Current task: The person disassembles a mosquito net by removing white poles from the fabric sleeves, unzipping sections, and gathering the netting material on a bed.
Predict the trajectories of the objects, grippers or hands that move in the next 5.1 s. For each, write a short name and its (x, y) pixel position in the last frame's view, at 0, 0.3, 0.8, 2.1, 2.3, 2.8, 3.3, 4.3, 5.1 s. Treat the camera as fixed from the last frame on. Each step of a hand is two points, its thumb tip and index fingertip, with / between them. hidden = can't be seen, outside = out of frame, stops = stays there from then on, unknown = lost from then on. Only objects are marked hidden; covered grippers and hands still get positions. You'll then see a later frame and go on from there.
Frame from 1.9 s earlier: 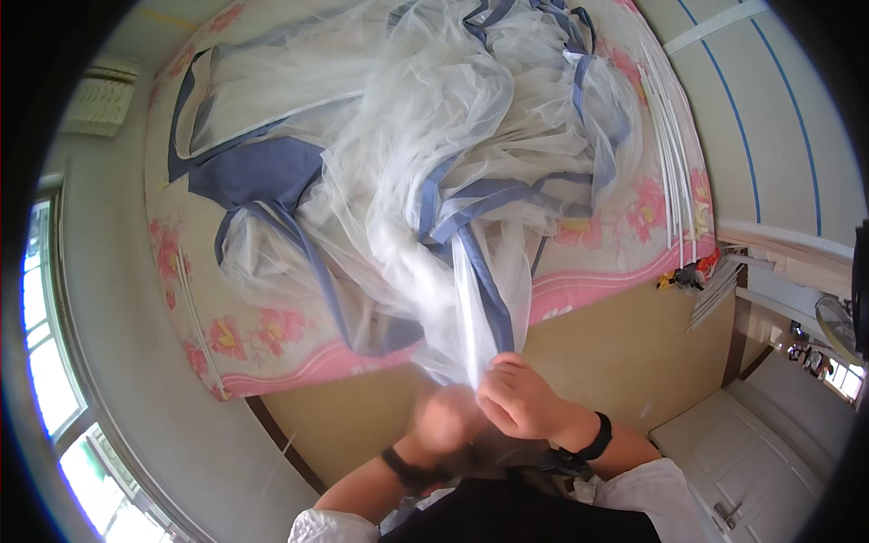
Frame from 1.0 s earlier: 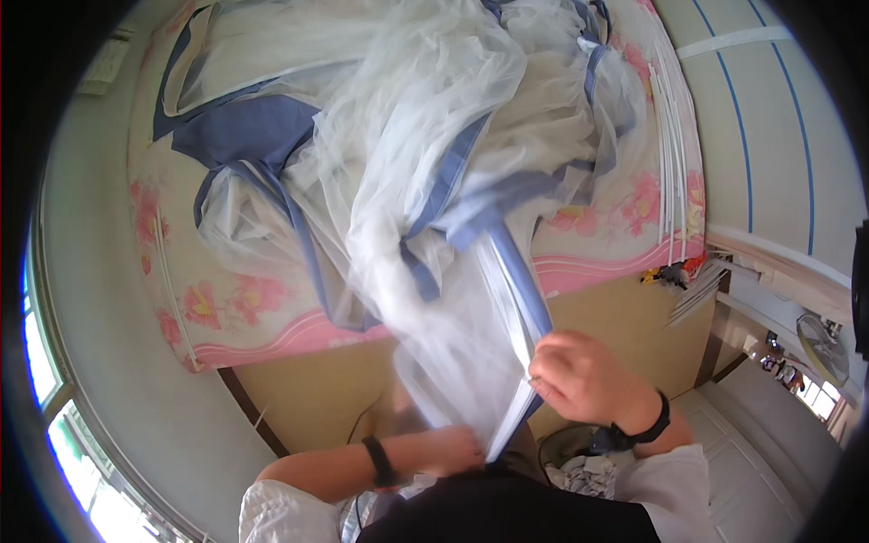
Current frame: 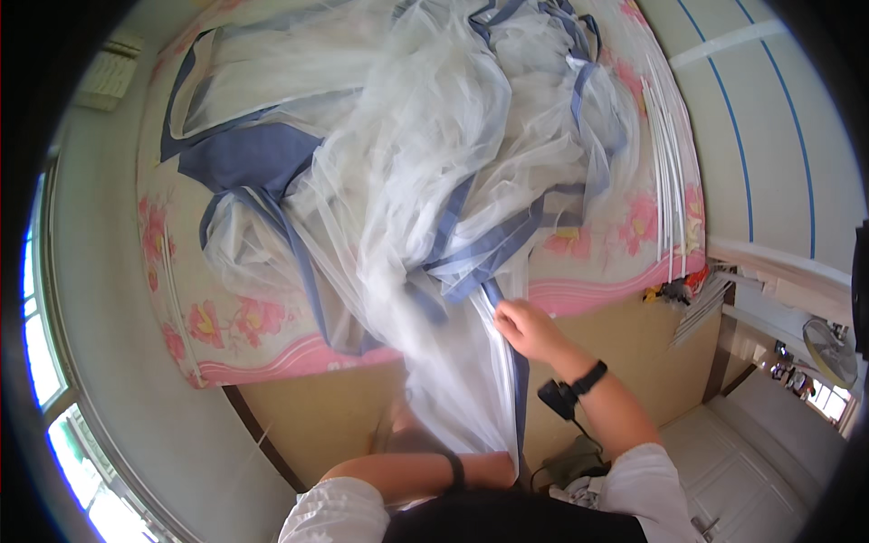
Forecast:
white mosquito net with blue trim: (407, 183) (423, 192) (404, 190) (437, 161) (453, 167) (465, 170) (497, 163) (470, 178) (472, 163)
short white pole with corner connector: hidden hidden hidden hidden hidden (456, 172) (470, 198) (498, 251) (473, 217)
left hand: (510, 478)/(509, 477) (528, 483)/(525, 479) (557, 497)/(551, 490) (430, 212)/(413, 201) (282, 259)/(276, 251) (479, 295)/(472, 231) (489, 181)/(514, 162) (450, 175)/(434, 189) (437, 152)/(456, 158)
right hand: (500, 320)/(504, 320) (484, 274)/(487, 273) (489, 264)/(494, 262) (556, 361)/(560, 359) (574, 365)/(578, 366) (570, 368)/(572, 374) (562, 357)/(569, 355) (584, 375)/(590, 376) (574, 373)/(581, 372)

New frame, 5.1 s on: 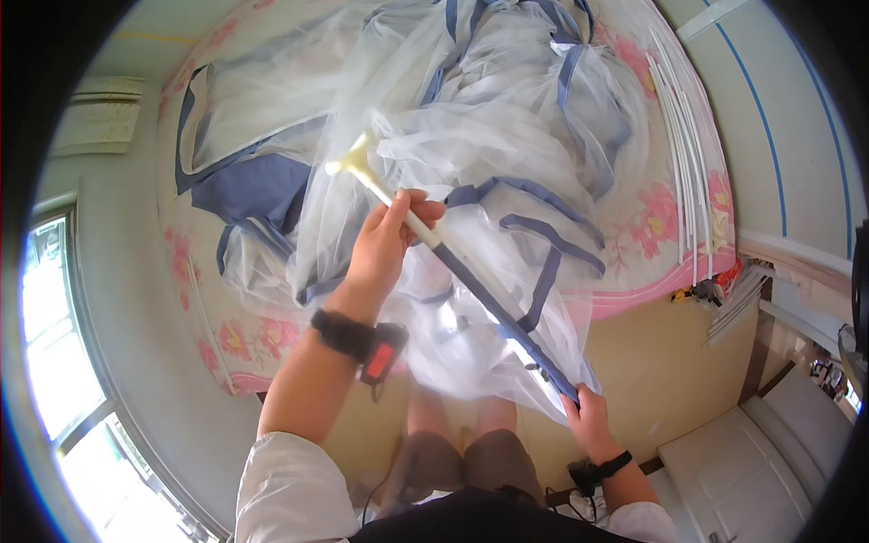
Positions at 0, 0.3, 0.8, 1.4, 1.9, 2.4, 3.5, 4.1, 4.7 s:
white mosquito net with blue trim: (428, 190) (441, 195) (450, 142) (450, 142) (395, 145) (316, 127) (308, 169) (310, 182) (254, 230)
short white pole with corner connector: (437, 247) (299, 211) (336, 283) (687, 171) (662, 124) hidden hidden hidden hidden
long white pole with corner connector: hidden hidden hidden hidden hidden hidden (164, 212) (164, 344) (225, 341)
left hand: (379, 191)/(407, 190) (155, 178)/(158, 166) (232, 180)/(240, 190) (382, 316)/(380, 309) (395, 363)/(385, 353) (339, 341)/(331, 337) (298, 260)/(278, 248) (193, 347)/(198, 331) (173, 365)/(173, 353)
right hand: (565, 399)/(574, 397) (595, 387)/(602, 385) (480, 392)/(491, 356) (687, 254)/(697, 241) (658, 197)/(668, 176) (398, 228)/(391, 209) (307, 138)/(315, 128) (318, 200)/(334, 202) (256, 295)/(237, 271)

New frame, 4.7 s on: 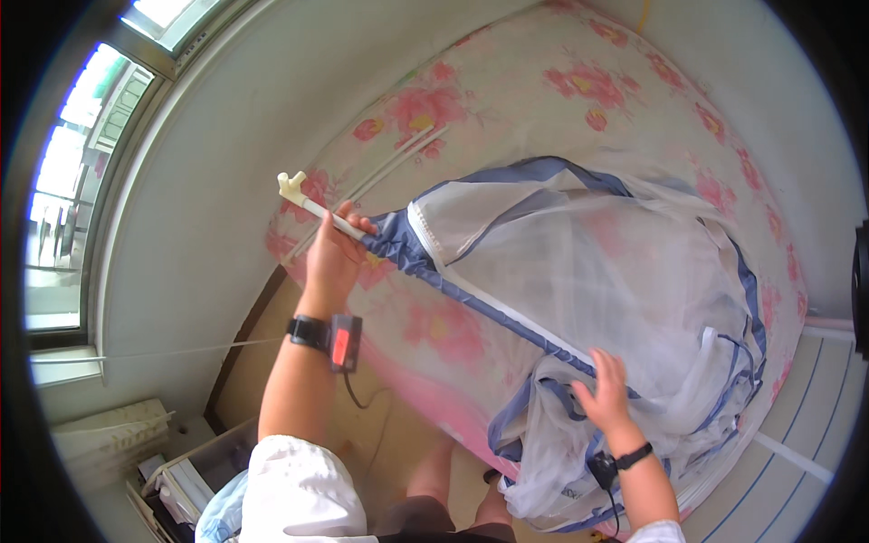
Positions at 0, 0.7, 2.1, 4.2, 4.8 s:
white mosquito net with blue trim: (597, 312) (596, 326) (746, 482) hidden hidden
long white pole with corner connector: (333, 220) (329, 219) outside (95, 147) (91, 347)
left hand: (328, 213)/(352, 207) (277, 191)/(292, 193) unknown
right hand: (576, 386)/(595, 353) (542, 359)/(551, 350) (654, 375)/(657, 372) outside outside/(230, 527)

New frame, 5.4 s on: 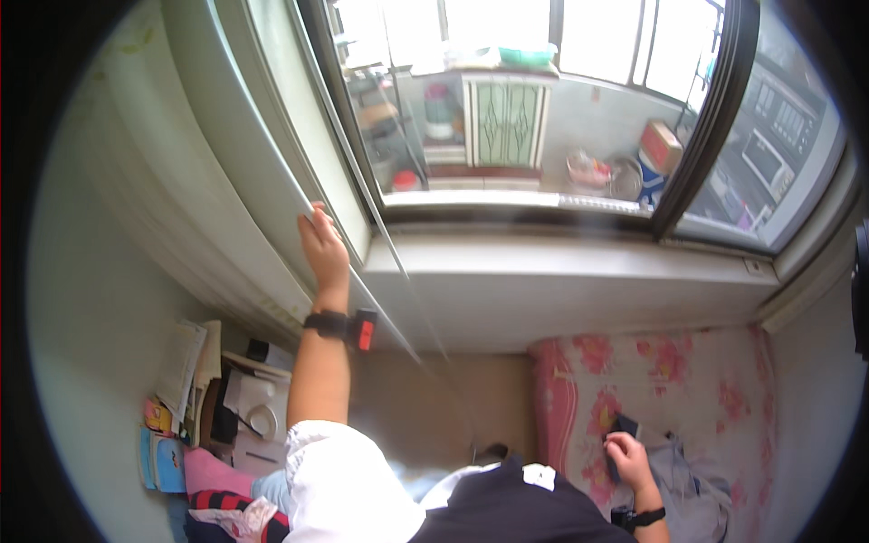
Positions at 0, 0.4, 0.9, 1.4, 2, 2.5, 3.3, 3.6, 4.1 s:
long white pole with corner connector: (312, 224) (319, 147) (318, 141) (318, 136) (339, 132) (332, 137) stops
left hand: (317, 213)/(324, 212) (338, 173)/(340, 174) (336, 172)/(338, 172) (341, 171)/(338, 168) (362, 152)/(351, 153) (342, 154)/(334, 156) (337, 139)/(329, 144) (336, 151)/(335, 156) (340, 212)/(325, 217)
right hand: (612, 447)/(609, 442) (595, 431)/(597, 424) stops

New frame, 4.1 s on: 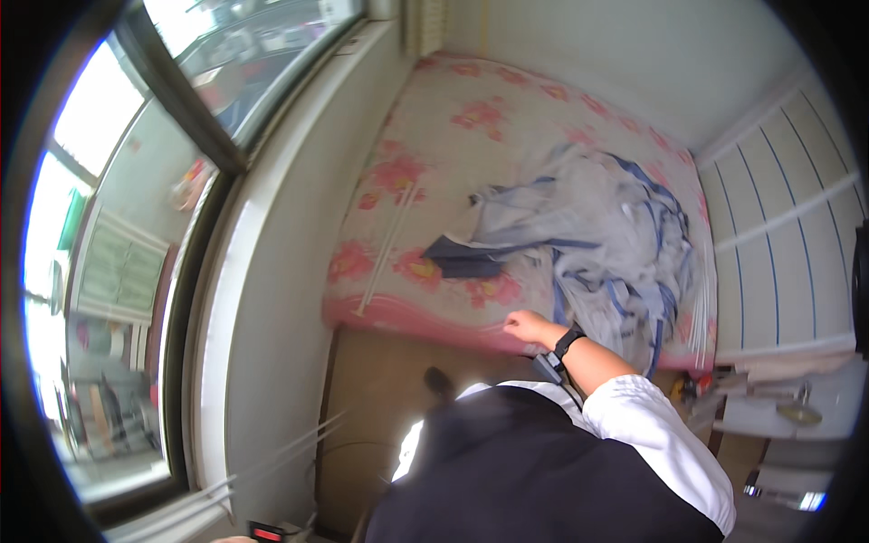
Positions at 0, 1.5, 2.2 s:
white mosquito net with blue trim: (597, 244) (641, 248) (674, 262)
left hand: outside (500, 280)/(492, 277) (537, 288)/(533, 283)
right hand: (506, 328)/(509, 326) (641, 306)/(643, 310) (657, 274)/(661, 269)

